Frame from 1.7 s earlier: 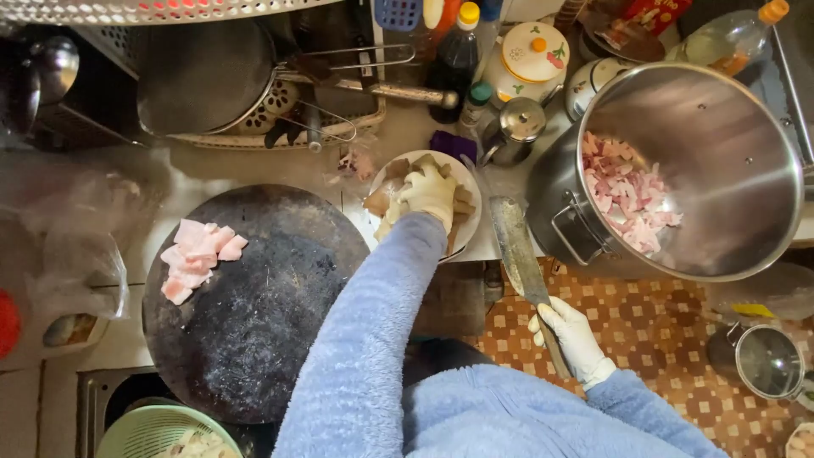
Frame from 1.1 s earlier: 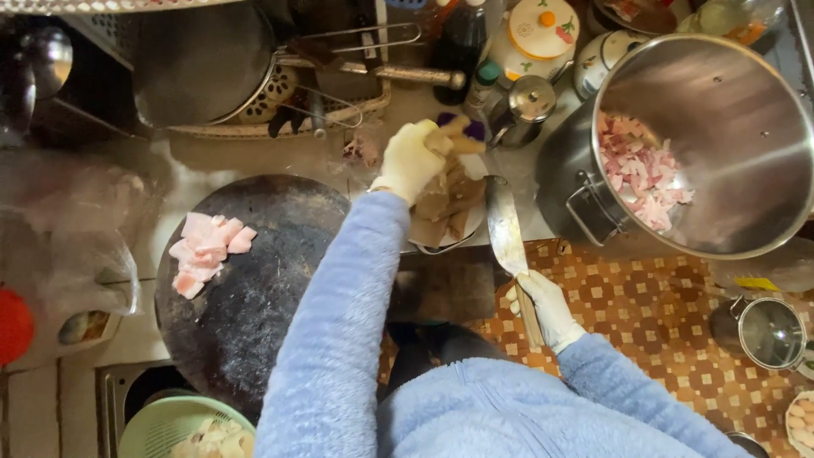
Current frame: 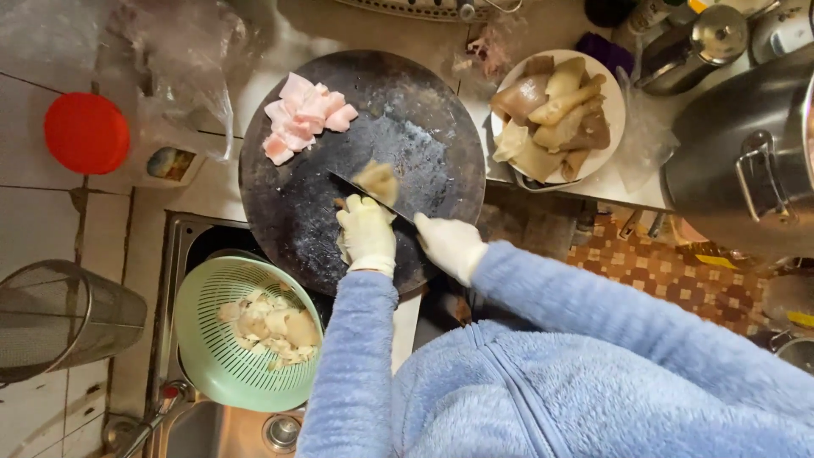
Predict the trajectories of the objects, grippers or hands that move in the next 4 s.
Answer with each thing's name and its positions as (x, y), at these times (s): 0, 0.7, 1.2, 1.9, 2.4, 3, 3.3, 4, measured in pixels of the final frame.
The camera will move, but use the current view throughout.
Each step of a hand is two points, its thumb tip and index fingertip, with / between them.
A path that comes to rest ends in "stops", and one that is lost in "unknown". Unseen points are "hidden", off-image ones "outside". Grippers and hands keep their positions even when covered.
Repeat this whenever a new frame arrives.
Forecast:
steel cleaver: (379, 204) (431, 193) (410, 203) (410, 200) (391, 207) (378, 190) (383, 210) (373, 224)
bunch of tan pork skin strips: (369, 191) (378, 189) (387, 191) (389, 191) (384, 191) (379, 191) (383, 194) (375, 191)
left hand: (390, 220)/(374, 206) (380, 200)/(358, 171) (405, 193)/(359, 174) (397, 207)/(359, 174) (381, 220)/(360, 195) (392, 229)/(333, 181) (376, 225)/(346, 202) (364, 236)/(338, 217)
right hand: (420, 236)/(421, 227) (467, 237)/(468, 219) (454, 245)/(449, 225) (452, 236)/(458, 228) (438, 248)/(441, 239) (422, 238)/(433, 226) (426, 254)/(434, 246) (416, 255)/(424, 248)

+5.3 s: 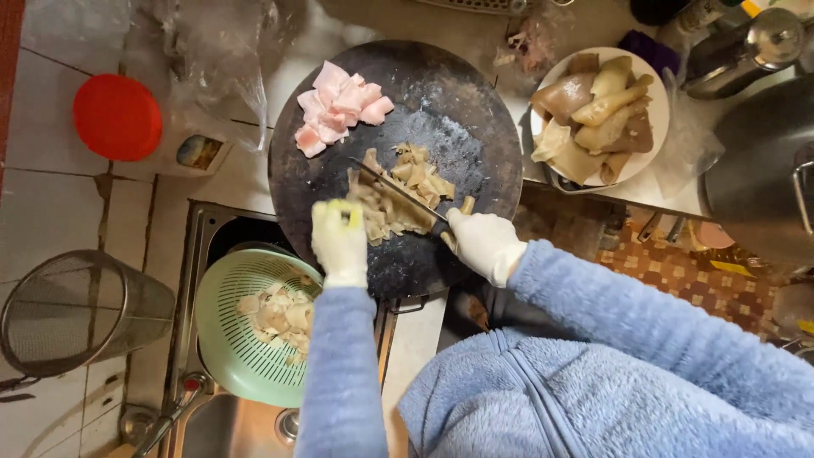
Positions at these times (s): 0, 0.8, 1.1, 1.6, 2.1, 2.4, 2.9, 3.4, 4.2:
steel cleaver: (404, 192) (465, 186) (478, 199) (496, 248) (495, 250) (499, 215) (547, 178) (700, 183) (677, 204)
bunch of tan pork skin strips: (397, 197) (403, 194) (415, 193) (408, 192) (412, 188) (419, 177) (440, 133) (438, 143) (438, 143)
bunch of tan pork skin strips: (605, 107) (605, 107) (605, 107) (605, 107) (605, 107) (605, 107) (605, 107) (612, 105) (662, 51)
left hand: (357, 210)/(353, 215) (390, 195)/(346, 167) (435, 181)/(422, 144) (460, 234)/(441, 216) (442, 214)/(432, 217) (465, 208)/(414, 170) (494, 178)/(458, 110) (649, 139)/(664, 56) (683, 67)/(700, 28)
right hand: (446, 236)/(458, 228) (490, 234)/(499, 224) (496, 245)/(496, 258) (538, 293)/(545, 289) (545, 291)/(551, 286) (530, 260)/(535, 252) (568, 230)/(573, 228) (692, 241)/(682, 249) (677, 258)/(667, 262)

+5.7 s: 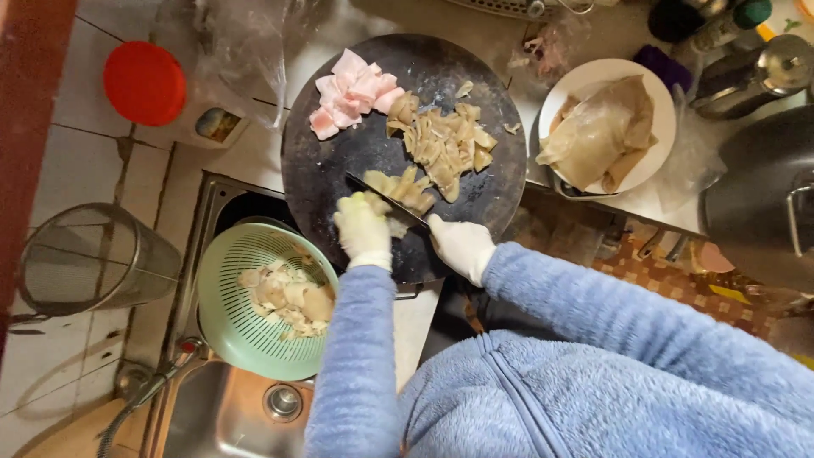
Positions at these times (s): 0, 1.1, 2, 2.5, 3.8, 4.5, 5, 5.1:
steel cleaver: (392, 202) (441, 199) (434, 198) (425, 181) (415, 184) (380, 179) (410, 222) (410, 221)
bunch of tan pork skin strips: (394, 196) (403, 194) (404, 190) (408, 179) (404, 186) (391, 182) (401, 197) (401, 199)
left hand: (373, 217)/(364, 205) (433, 223)/(376, 167) (402, 199)/(384, 170) (434, 217)/(380, 166) (428, 224)/(363, 170) (410, 219)/(389, 198) (399, 231)/(362, 204) (391, 230)/(366, 205)
right hand: (433, 236)/(439, 233) (483, 241)/(487, 233) (480, 243)/(474, 224) (468, 219)/(468, 207) (463, 229)/(465, 218) (419, 209)/(419, 203) (462, 252)/(459, 241) (459, 259)/(454, 240)

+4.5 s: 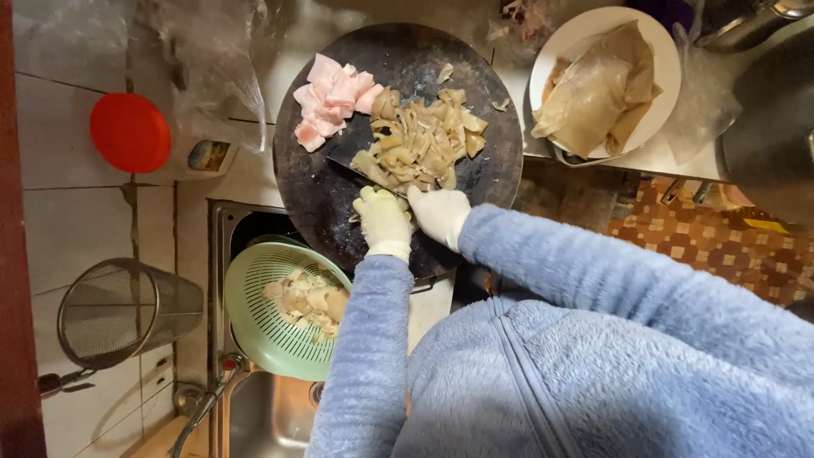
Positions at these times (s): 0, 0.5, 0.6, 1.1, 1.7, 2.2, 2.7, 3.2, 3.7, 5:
steel cleaver: (374, 183) (410, 223) (410, 221) (380, 195) (375, 205) (397, 200) (413, 194) (399, 204) (380, 199) (385, 200)
bunch of tan pork skin strips: (388, 178) (400, 193) (402, 192) (388, 197) (378, 199) (378, 201) (377, 197) (384, 195) (386, 193) (390, 203)
left hand: (411, 216)/(387, 199) (402, 231)/(361, 210) (396, 228)/(366, 208) (405, 236)/(344, 197) (391, 233)/(371, 225) (423, 222)/(356, 205) (373, 227)/(366, 224) (388, 230)/(379, 209) (383, 213)/(379, 208) (373, 216)/(368, 212)
right hand: (418, 207)/(417, 200) (467, 246)/(462, 234) (465, 251)/(458, 233) (433, 219)/(433, 210) (422, 225)/(421, 219) (448, 232)/(456, 223) (458, 231)/(462, 215) (453, 238)/(447, 223) (436, 235)/(424, 209) (443, 223)/(435, 213)

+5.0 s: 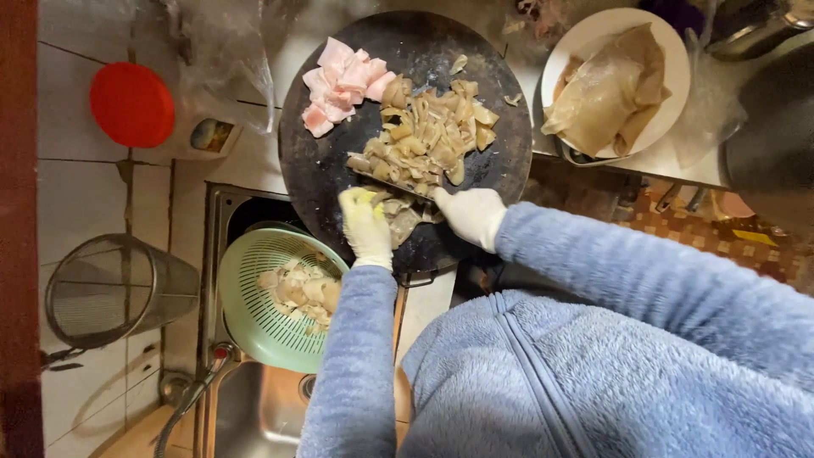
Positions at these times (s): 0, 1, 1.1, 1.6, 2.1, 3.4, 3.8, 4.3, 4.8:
steel cleaver: (394, 186) (414, 211) (409, 207) (393, 199) (425, 185) (388, 204) (386, 203) (387, 202) (365, 200)
bunch of tan pork skin strips: (397, 191) (403, 183) (403, 182) (388, 178) (383, 183) (382, 179) (381, 181) (378, 189) (386, 185)
left hand: (379, 203)/(374, 199) (416, 231)/(391, 207) (417, 229)/(398, 211) (397, 214)/(387, 206) (389, 203)/(361, 185) (388, 217)/(360, 201) (393, 215)/(367, 209) (366, 217)/(351, 208) (394, 224)/(390, 218)
right hand: (453, 211)/(444, 201) (469, 234)/(461, 220) (464, 233)/(455, 218) (447, 218)/(440, 210) (469, 220)/(475, 207) (439, 232)/(434, 220) (437, 229)/(433, 222) (436, 229)/(435, 221) (417, 224)/(410, 215)

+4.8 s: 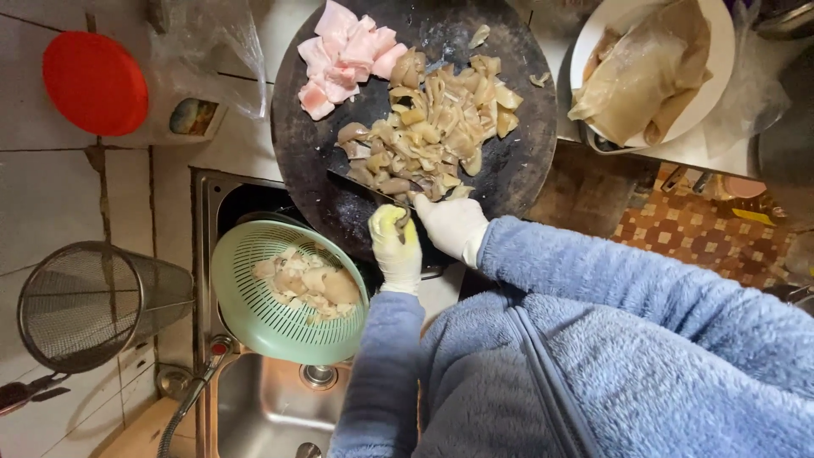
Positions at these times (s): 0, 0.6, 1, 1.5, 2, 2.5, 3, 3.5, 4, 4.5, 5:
steel cleaver: (374, 192) (439, 194) (441, 203) (444, 191) (451, 190) (418, 233) (372, 199) (412, 239) (379, 216) (411, 252) (365, 224)
bunch of tan pork skin strips: (398, 176) (392, 197) (396, 198) (394, 191) (386, 191) (399, 189) (388, 181) (393, 197) (390, 192) (388, 206) (383, 195)
left hand: (405, 218)/(402, 212) (400, 237)/(387, 211) (388, 249)/(403, 241) (391, 219)/(386, 215) (376, 223)/(355, 207) (384, 212)/(372, 205) (385, 212)/(386, 214) (366, 234)/(359, 225) (380, 225)/(380, 226) (356, 245)/(343, 230) (385, 238)/(381, 232)
right hand: (431, 219)/(423, 209) (488, 236)/(494, 219) (490, 242)/(497, 230) (491, 237)/(497, 225) (494, 234)/(499, 223) (470, 251)/(470, 243) (426, 231)/(421, 214) (455, 250)/(456, 238) (435, 253)/(428, 237) (449, 261)/(454, 252) (416, 246)/(412, 238)

